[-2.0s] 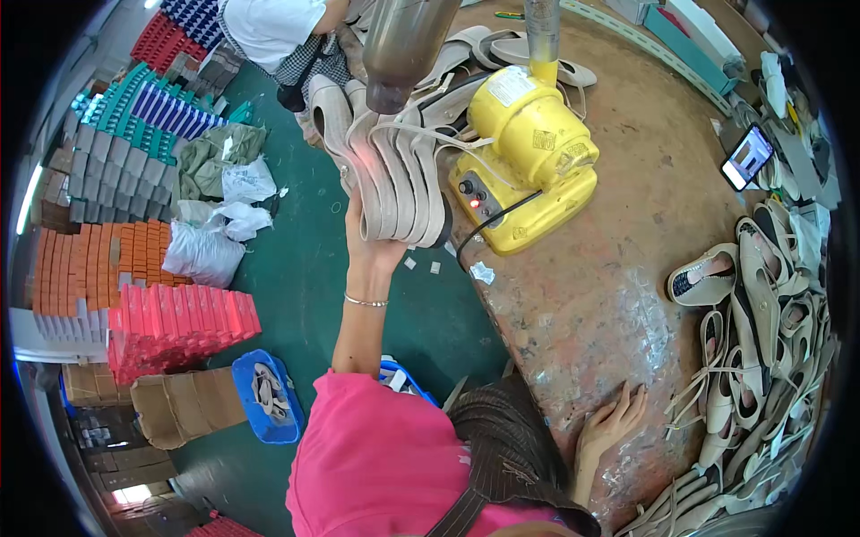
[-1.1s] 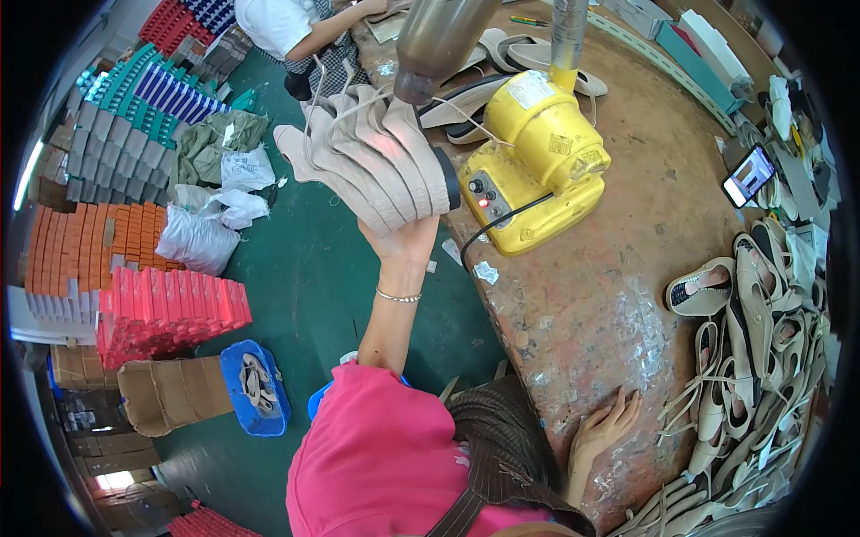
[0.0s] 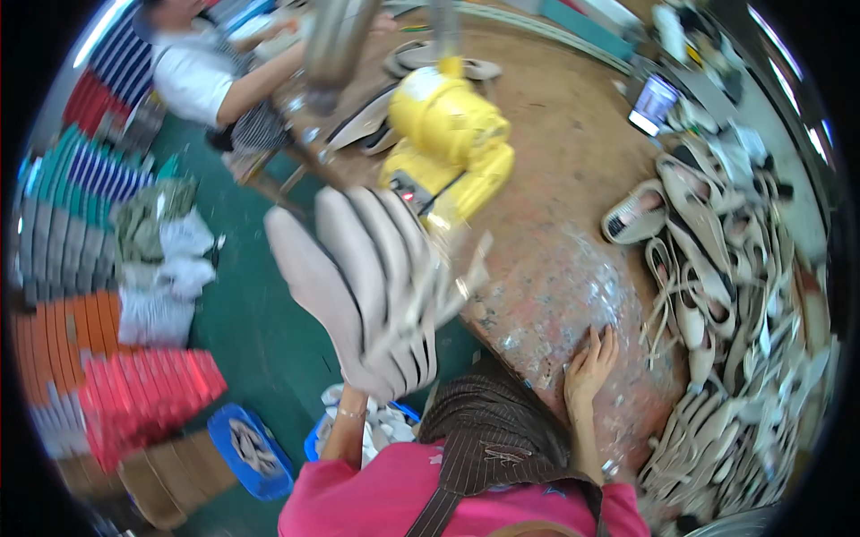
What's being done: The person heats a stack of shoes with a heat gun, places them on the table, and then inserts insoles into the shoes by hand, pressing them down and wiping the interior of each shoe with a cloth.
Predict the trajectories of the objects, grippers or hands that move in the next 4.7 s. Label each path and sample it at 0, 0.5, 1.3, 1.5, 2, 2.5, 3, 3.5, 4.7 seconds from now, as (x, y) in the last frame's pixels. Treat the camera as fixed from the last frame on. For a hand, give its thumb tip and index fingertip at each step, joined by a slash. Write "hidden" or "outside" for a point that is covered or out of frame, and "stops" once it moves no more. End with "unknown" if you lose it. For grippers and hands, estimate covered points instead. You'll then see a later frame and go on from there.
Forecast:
stack of beige slingback shoes: (365, 285) (540, 108) (432, 56) stops
stack of four beige slingback shoes: (692, 443) (692, 443) (692, 443) (692, 443) (671, 427) (532, 320) (384, 296) (310, 224) (290, 209)
left hand: (350, 332)/(375, 308) (557, 133)/(558, 125) (574, 289)/(587, 242) (574, 323)/(591, 279) (591, 413)/(601, 389) (417, 333)/(463, 287) (327, 344)/(367, 294) (283, 258)/(306, 221) (255, 266)/(276, 198)
right hand: (588, 350)/(596, 327) (575, 353)/(588, 331) (644, 473)/(668, 483) (636, 463)/(663, 476) (616, 462)/(642, 464) (541, 422)/(578, 375) (498, 271)/(466, 277) (558, 302)/(552, 295) (558, 315)/(547, 309)

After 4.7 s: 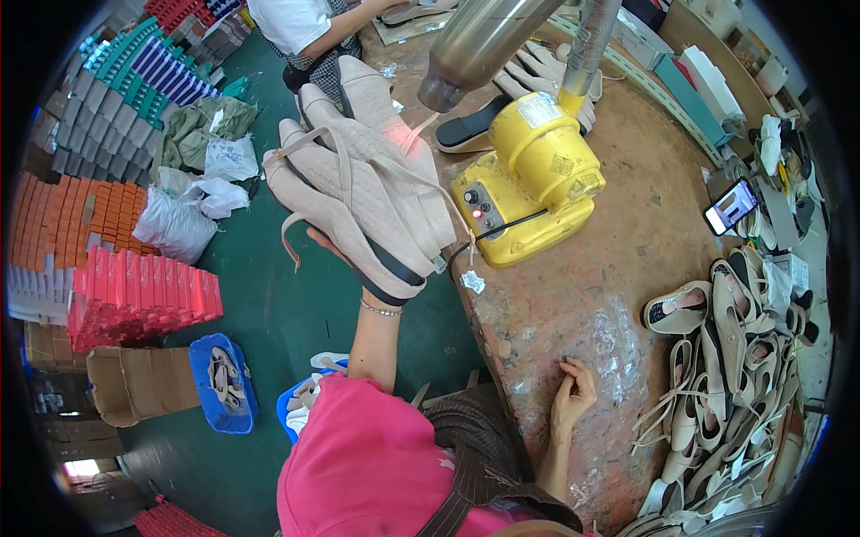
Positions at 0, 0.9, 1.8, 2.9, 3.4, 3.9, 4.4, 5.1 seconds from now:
stack of four beige slingback shoes: (360, 185) (384, 145) (605, 63) (690, 256) hidden hidden hidden hidden
stack of three beige slingback shoes: hidden hidden hidden (675, 499) (612, 394) (402, 245) (390, 156) (377, 167)
left hand: (301, 226)/(346, 165) (340, 166)/(370, 136) (611, 46)/(602, 47) (582, 433)/(595, 408) (552, 424)/(603, 416) (337, 285)/(381, 248) (337, 170)/(377, 143) (305, 206)/(337, 169)
right hand: (572, 374)/(565, 365) (570, 373)/(563, 363) (585, 479)/(594, 475) (639, 527)/outside (593, 503)/(606, 472) (534, 409)/(547, 389) (556, 403)/(578, 384) unknown

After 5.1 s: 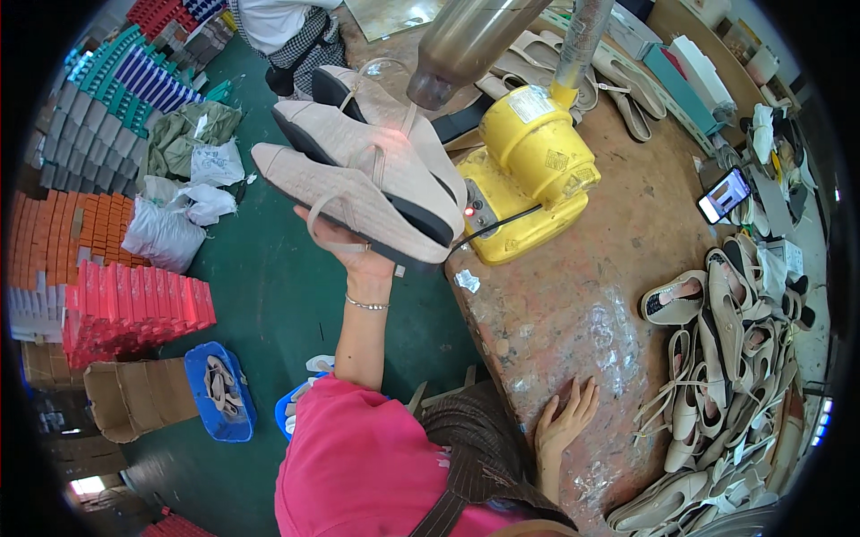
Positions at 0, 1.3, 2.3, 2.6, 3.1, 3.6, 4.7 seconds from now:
stack of three beige slingback shoes: (365, 168) (612, 103) (612, 103) hidden hidden hidden hidden
stack of three beige slingback shoes: (658, 499) (658, 499) (632, 492) (591, 435) (499, 353) (434, 259) (382, 199)
left hand: (293, 212)/(324, 172) (649, 202)/(626, 155) (588, 491)/(597, 465) (534, 429)/(569, 376) (395, 349)/(453, 306) (367, 273)/(402, 226) (304, 231)/(337, 187)

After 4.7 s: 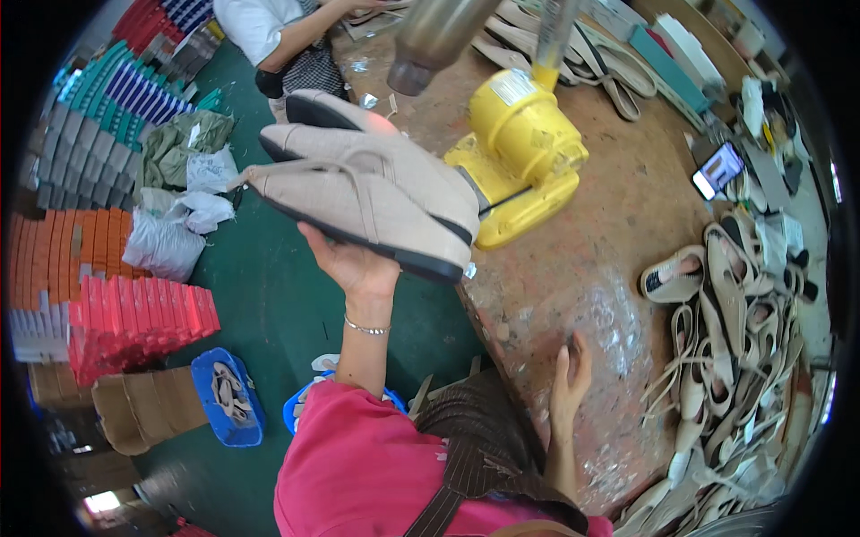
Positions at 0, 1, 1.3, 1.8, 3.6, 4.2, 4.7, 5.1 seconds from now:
stack of three beige slingback shoes: (370, 188) (408, 212) (399, 176) (384, 197) (605, 99) stops
beige slingback shoe: hidden hidden hidden hidden (691, 373) (580, 420) (574, 425) (563, 467)
pale gray insole: hidden hidden hidden hidden (674, 458) (652, 450) (619, 527) (604, 486)
left hand: (296, 226)/(327, 182) (378, 236)/(419, 214) (370, 191)/(421, 169) (355, 245)/(372, 232) (683, 396)/(699, 379) (569, 458)/(591, 449) (585, 386)/(590, 385) (572, 430)/(578, 425)
right hand: (558, 351)/(572, 329) (494, 376)/(495, 352) (588, 397)/(599, 378) (586, 398)/(600, 380) (666, 437)/(673, 432) (649, 448)/(660, 444) (643, 525)/(654, 513) (585, 496)/(616, 487)

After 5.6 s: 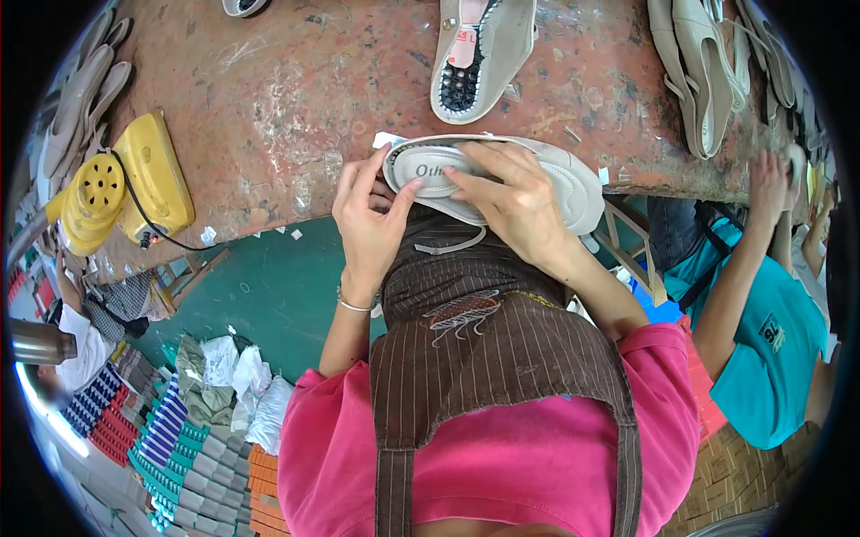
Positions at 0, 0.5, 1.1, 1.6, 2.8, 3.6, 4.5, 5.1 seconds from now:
beige slingback shoe: (486, 175) (490, 172) (523, 132) (535, 125) (535, 113) (304, 105) (237, 144) (237, 144)
beige slingback shoe: (481, 51) (481, 51) (481, 51) (481, 51) (481, 51) (481, 51) (470, 141) (463, 140)
pale gray insole: (494, 184) (497, 179) (531, 135) (521, 178) (532, 136) hidden (244, 157) (244, 157)
pale gray insole: hidden hidden hidden hidden hidden hidden (658, 97) (490, 148)
left hand: (413, 181)/(390, 145) (401, 155)/(394, 148) (445, 182)/(436, 189) (529, 228)/(539, 183) (506, 231)/(521, 194) (307, 223)/(291, 216) (399, 123)/(412, 95) (389, 175)/(340, 144)
right hand: (466, 196)/(453, 171) (451, 187)/(435, 165) (566, 119)/(577, 89) (516, 214)/(518, 195) (504, 138)/(518, 84) unknown

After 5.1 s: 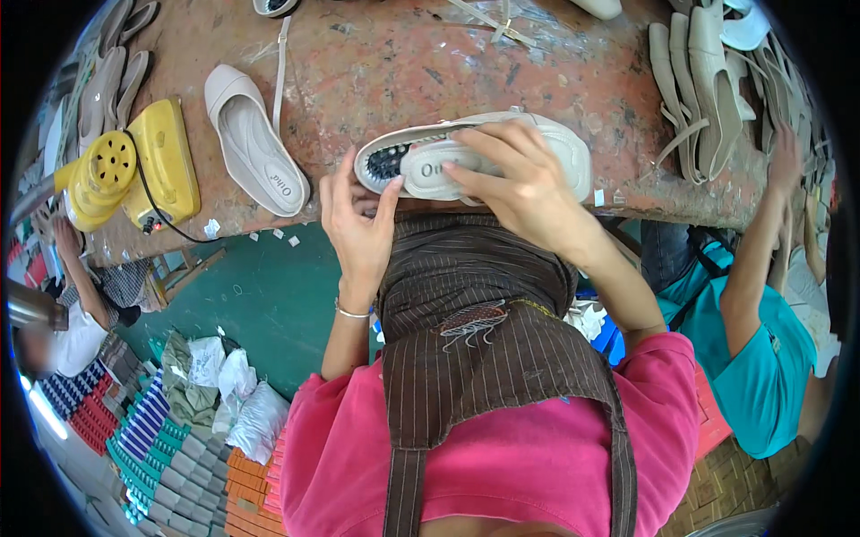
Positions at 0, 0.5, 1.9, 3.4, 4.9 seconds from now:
beige slingback shoe: (255, 141) (255, 141) (255, 141) (255, 141) (180, 290)
beige slingback shoe: (470, 154) (472, 156) (498, 104) (491, 105) (213, 282)
pale gray insole: (494, 164) (467, 161) (497, 123) (491, 131) hidden
left hand: (397, 183)/(354, 149) (398, 168)/(372, 145) (502, 236)/(499, 183) (460, 140)/(434, 121) (201, 333)/(204, 297)
right hand: (478, 185)/(458, 156) (429, 177)/(417, 162) (502, 142)/(502, 105) (694, 157)/(726, 152) (657, 155)/(685, 156)

